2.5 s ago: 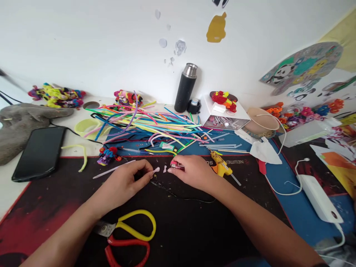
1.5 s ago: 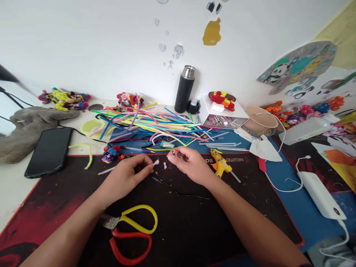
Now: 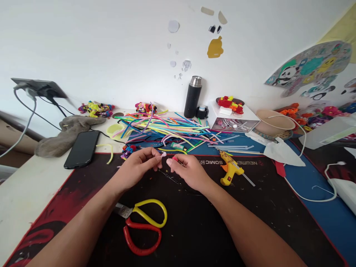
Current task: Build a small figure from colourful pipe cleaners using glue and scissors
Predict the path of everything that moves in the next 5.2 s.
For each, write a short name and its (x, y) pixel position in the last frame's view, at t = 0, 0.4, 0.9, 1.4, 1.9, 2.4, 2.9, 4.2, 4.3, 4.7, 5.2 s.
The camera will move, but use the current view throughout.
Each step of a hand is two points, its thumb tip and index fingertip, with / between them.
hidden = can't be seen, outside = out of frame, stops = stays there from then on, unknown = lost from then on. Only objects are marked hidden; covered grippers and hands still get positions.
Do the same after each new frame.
pink lighter: (176, 159) (173, 164) stops
small pale pink pipe cleaner piece: (164, 154) (164, 155) (164, 155) (166, 157) (166, 158) (167, 159) (167, 161) (166, 163) (166, 163) (166, 163) (164, 156)
left hand: (165, 156)/(159, 164) (166, 156)/(160, 164) (166, 157)/(160, 164) (165, 158)/(161, 165) (167, 160)/(161, 167) (168, 161)/(162, 167) (169, 162)/(163, 168) (167, 166)/(161, 170) (167, 165)/(161, 169) (168, 165)/(162, 170) (165, 159)/(159, 164)
right hand: (165, 160)/(174, 171) (168, 160)/(167, 169) (166, 160)/(169, 171) (165, 165)/(178, 173) (165, 168)/(175, 175) (165, 167)/(175, 175) (165, 167)/(174, 175) (166, 169)/(176, 175) (165, 168)/(176, 174) (166, 169)/(175, 175) (164, 166)/(176, 174)

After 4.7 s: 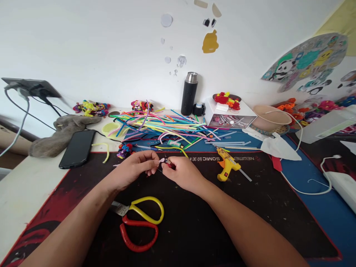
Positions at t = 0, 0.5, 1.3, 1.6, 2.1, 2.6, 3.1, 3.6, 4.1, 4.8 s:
pink lighter: (170, 164) (170, 162) (174, 152) (175, 152) (177, 151) (176, 153) (177, 151) (171, 157) (169, 158) (170, 161)
small pale pink pipe cleaner piece: (162, 160) (159, 154) (163, 155) (163, 155) (166, 156) (166, 159) (163, 154) (160, 151) (160, 152) (163, 156)
left hand: (164, 162)/(158, 167) (160, 156)/(155, 162) (163, 157)/(157, 164) (165, 157)/(158, 164) (168, 159)/(165, 164) (170, 159)/(165, 166) (167, 156)/(160, 165) (163, 153)/(156, 162) (163, 153)/(156, 164) (165, 157)/(160, 166)
right hand: (162, 166)/(172, 173) (160, 163)/(172, 171) (161, 155)/(167, 158) (162, 154)/(168, 159) (165, 155)/(169, 157) (164, 158)/(170, 160) (165, 155)/(170, 159) (160, 159)/(165, 165) (160, 158)/(174, 170) (163, 163)/(173, 170)

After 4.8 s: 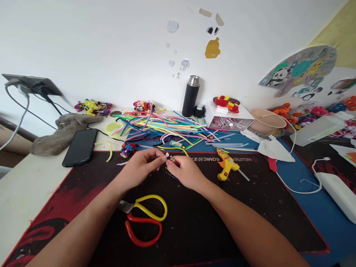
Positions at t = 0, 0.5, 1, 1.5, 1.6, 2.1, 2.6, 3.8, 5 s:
pink lighter: (173, 160) (173, 161) (174, 160) (173, 162) (173, 162) (173, 163) (172, 163) (178, 151) (179, 151)
right hand: (166, 162)/(176, 169) (165, 163)/(177, 170) (167, 162)/(178, 169) (164, 165)/(175, 172) (164, 165)/(176, 172) (164, 166)/(175, 172) (164, 166)/(175, 172) (169, 154)/(172, 159) (169, 154)/(173, 159)

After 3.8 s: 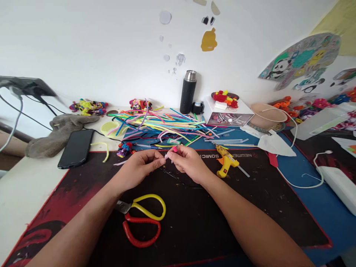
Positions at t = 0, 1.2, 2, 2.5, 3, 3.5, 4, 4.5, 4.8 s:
pink lighter: (175, 149) (176, 149) (178, 147) (183, 142) stops
small pale pink pipe cleaner piece: (166, 156) (166, 158) (161, 150) stops
left hand: (168, 160)/(162, 167) (168, 159)/(162, 168) (163, 152)/(157, 159) stops
right hand: (165, 153)/(169, 157) (166, 153)/(170, 158) (167, 149)/(173, 154) (173, 144)/(177, 150) (170, 146)/(176, 152) (169, 147)/(176, 153) (171, 145)/(179, 152) stops

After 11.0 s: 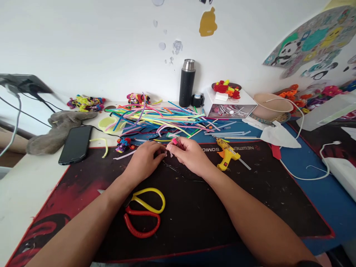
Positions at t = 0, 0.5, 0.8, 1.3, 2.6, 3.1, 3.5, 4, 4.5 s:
left hand: (165, 153)/(166, 154) (167, 154)/(165, 156) (166, 155)/(164, 156) (167, 155)/(166, 156) (167, 155)/(167, 155) (160, 146)/(161, 145) (159, 147)/(162, 146) (163, 149)/(167, 151) (164, 150)/(168, 151)

